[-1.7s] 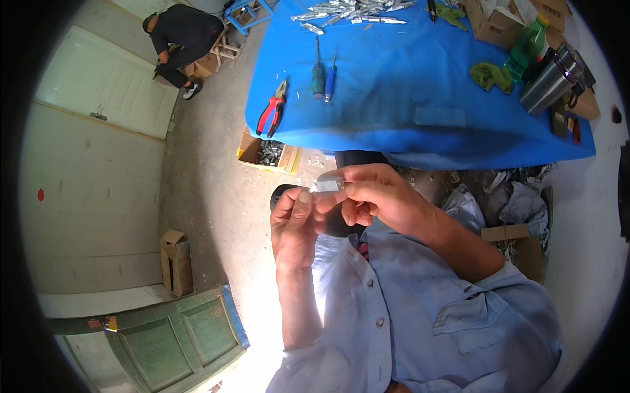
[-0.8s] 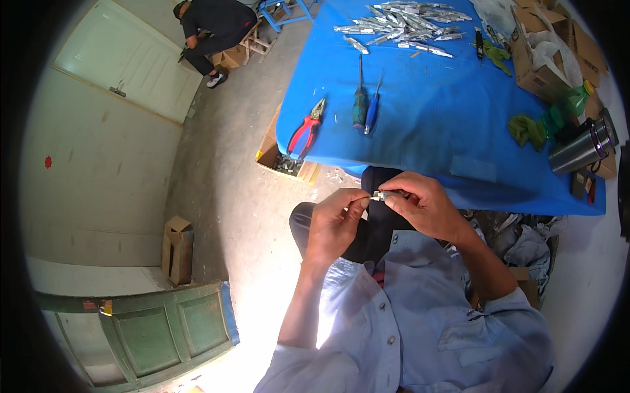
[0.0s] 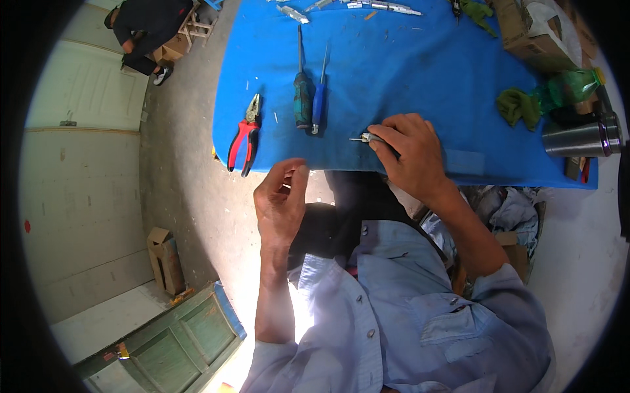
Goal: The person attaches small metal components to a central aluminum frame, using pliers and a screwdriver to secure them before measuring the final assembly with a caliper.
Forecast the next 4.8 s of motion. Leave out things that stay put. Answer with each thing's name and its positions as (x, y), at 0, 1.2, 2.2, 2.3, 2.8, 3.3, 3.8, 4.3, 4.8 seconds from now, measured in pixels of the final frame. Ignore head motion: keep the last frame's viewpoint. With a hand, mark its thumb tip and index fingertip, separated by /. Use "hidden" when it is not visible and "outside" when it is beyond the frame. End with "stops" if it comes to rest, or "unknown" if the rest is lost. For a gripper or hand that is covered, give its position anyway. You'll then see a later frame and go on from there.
red and black pliers: (248, 129) (248, 129) (250, 125) (250, 125) (252, 116) stops
green-handled screwdriver: (301, 84) (301, 84) (301, 84) (301, 84) (301, 84) (301, 84) (294, 92) (366, 40) (413, 137)
left hand: (303, 171)/(303, 164) (351, 145)/(351, 138) (257, 149)/(229, 138) (258, 148)/(230, 137) (260, 130)/(237, 125) (263, 125)/(242, 121) (266, 125)/(243, 122) (268, 123)/(241, 117) (263, 124)/(237, 117)
right hand: (376, 144)/(374, 132) (377, 144)/(372, 134) (377, 148)/(372, 129) (378, 149)/(372, 129) (384, 142)/(380, 126) (332, 82)/(317, 83) (312, 82)/(292, 86) (374, 52)/(374, 20) (415, 139)/(422, 103)

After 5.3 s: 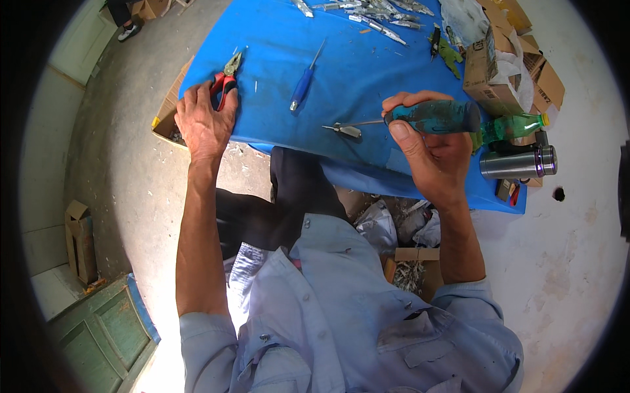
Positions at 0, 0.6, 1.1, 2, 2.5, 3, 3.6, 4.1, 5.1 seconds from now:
red and black pliers: (226, 79) (226, 80) (227, 79) (226, 80) (226, 80) (225, 80) (223, 83) (243, 28) (252, 137)
green-handled screwdriver: (404, 118) (401, 118) (400, 114) (398, 94) (400, 94) (397, 87) (399, 86) (403, 73) (425, 119)
left hand: (234, 92)/(209, 80) (236, 93)/(209, 81) (236, 93)/(208, 81) (235, 93)/(208, 80) (235, 93)/(208, 81) (233, 93)/(207, 80) (230, 95)/(205, 82) (231, 38)/(237, 47) (262, 150)/(249, 146)
right hand: (392, 127)/(402, 103) (391, 129)/(398, 105) (391, 123)/(394, 104) (387, 104)/(389, 92) (388, 102)/(391, 92) (385, 103)/(386, 82) (381, 103)/(382, 85) (379, 88)/(387, 79) (404, 129)/(410, 108)

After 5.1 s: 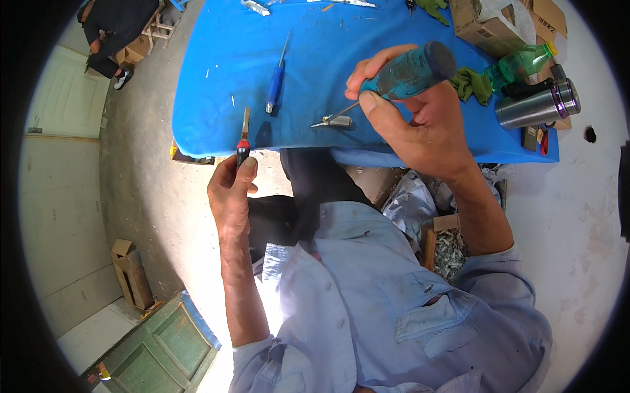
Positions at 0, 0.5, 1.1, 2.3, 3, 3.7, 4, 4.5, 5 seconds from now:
red and black pliers: (243, 148) (242, 156) (231, 142) (197, 86) (295, 71) (99, 29) hidden (179, 91) outside
green-handled screwdriver: (382, 84) (377, 79) (357, 75) (335, 80) (326, 81) (323, 75) (325, 67) (344, 60) (341, 60)
left hand: (252, 159)/(245, 155) (250, 166)/(246, 163) (243, 159)/(234, 148) (233, 142)/(168, 77) (273, 121)/(240, 29) (171, 98)/(97, 37) unknown
right hand: (370, 101)/(364, 76) (361, 96)/(359, 74) (339, 99)/(338, 81) (315, 112)/(325, 75) (313, 111)/(324, 72) (319, 105)/(324, 63) (316, 98)/(324, 68) (329, 85)/(338, 69) (321, 88)/(347, 70)

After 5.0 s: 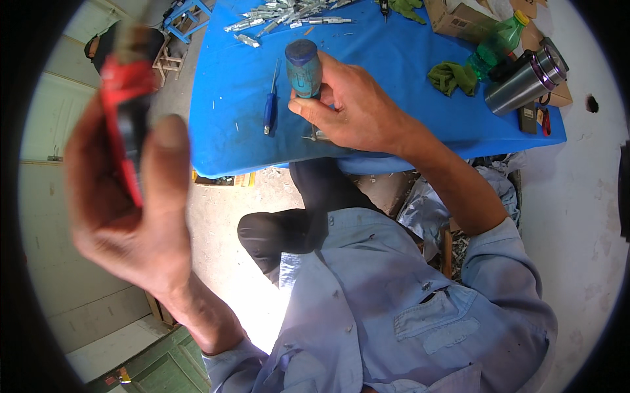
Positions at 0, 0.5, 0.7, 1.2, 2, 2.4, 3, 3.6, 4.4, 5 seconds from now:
red and black pliers: (128, 84) (203, 89) (221, 136) (238, 156) (239, 165) (238, 167) (58, 115) (45, 125) (215, 132) (230, 130)
green-handled screwdriver: (306, 83) (343, 52) (383, 61) (347, 88) (333, 90) (323, 98) (301, 103) (300, 92) (369, 48) (379, 68)
left hand: (169, 113)/(125, 87) (222, 117)/(194, 95) (233, 149)/(216, 141) (249, 167)/(231, 160) (249, 175)/(235, 169) (247, 176)/(234, 169) (91, 151)/(77, 114) (140, 123)/(109, 92) (229, 140)/(209, 133) (235, 140)/(218, 129)
right hand: (293, 109)/(313, 90) (321, 72)/(325, 55) (365, 62)/(368, 52) (328, 109)/(327, 90) (314, 115)/(313, 100) (299, 124)/(311, 88) (289, 128)/(298, 98) (290, 119)/(302, 95) (364, 39)/(364, 33) (380, 55)/(383, 64)

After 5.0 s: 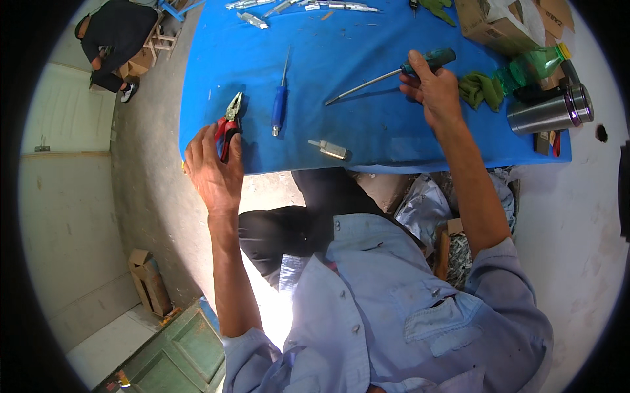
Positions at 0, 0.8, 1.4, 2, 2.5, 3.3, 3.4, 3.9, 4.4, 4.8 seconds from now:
small silver metal housing: (334, 150) (330, 151) (286, 228) (274, 246) (270, 242) (278, 246) (277, 245) (286, 229) (294, 217) (311, 210)
small metal pin insert: (315, 143) (315, 145) (283, 219) (263, 243) (258, 236) (274, 246) (274, 245) (252, 233) (243, 230) (245, 225)
green-handled screwdriver: (408, 69) (355, 40) stops
left hand: (235, 137)/(215, 124) (295, 181)/(285, 171) (283, 202)/(299, 204) (265, 218)/(286, 225) (260, 221)/(276, 216) (273, 231)/(287, 218) (274, 232)/(286, 219) (251, 228)/(254, 217) (236, 224)/(242, 217) (237, 220)/(242, 208)
right hand: (410, 55)/(408, 63) (334, 156)/(335, 138) (310, 211)/(307, 201) (301, 212)/(296, 217) (295, 213)/(288, 216) (299, 212)/(296, 220) (300, 211)/(295, 220) (314, 203)/(296, 207) (321, 193)/(303, 197) (335, 187)/(317, 188)

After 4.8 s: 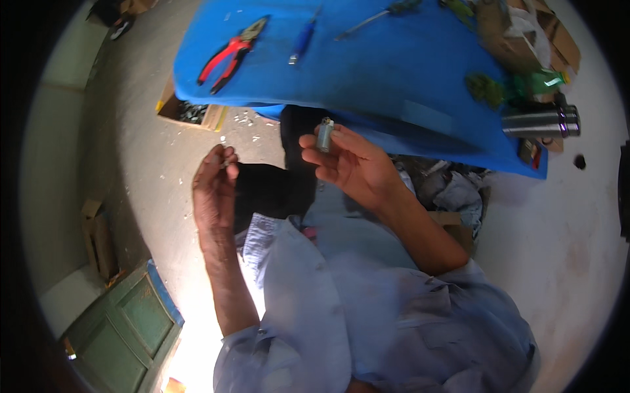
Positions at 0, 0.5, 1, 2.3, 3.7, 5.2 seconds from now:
small silver metal housing: (325, 136) (519, 155) (462, 154) (289, 176) hidden hidden
left hand: (214, 157)/(221, 147) (335, 129)/(344, 117) (324, 164)/(321, 148) (290, 186)/(283, 178) (192, 170)/(197, 165) (194, 204)/(198, 199)
right hand: (340, 131)/(320, 129) (526, 159)/(517, 143) (469, 156)/(462, 145) (323, 165)/(321, 156) (375, 74)/(380, 63) (352, 76)/(360, 66)

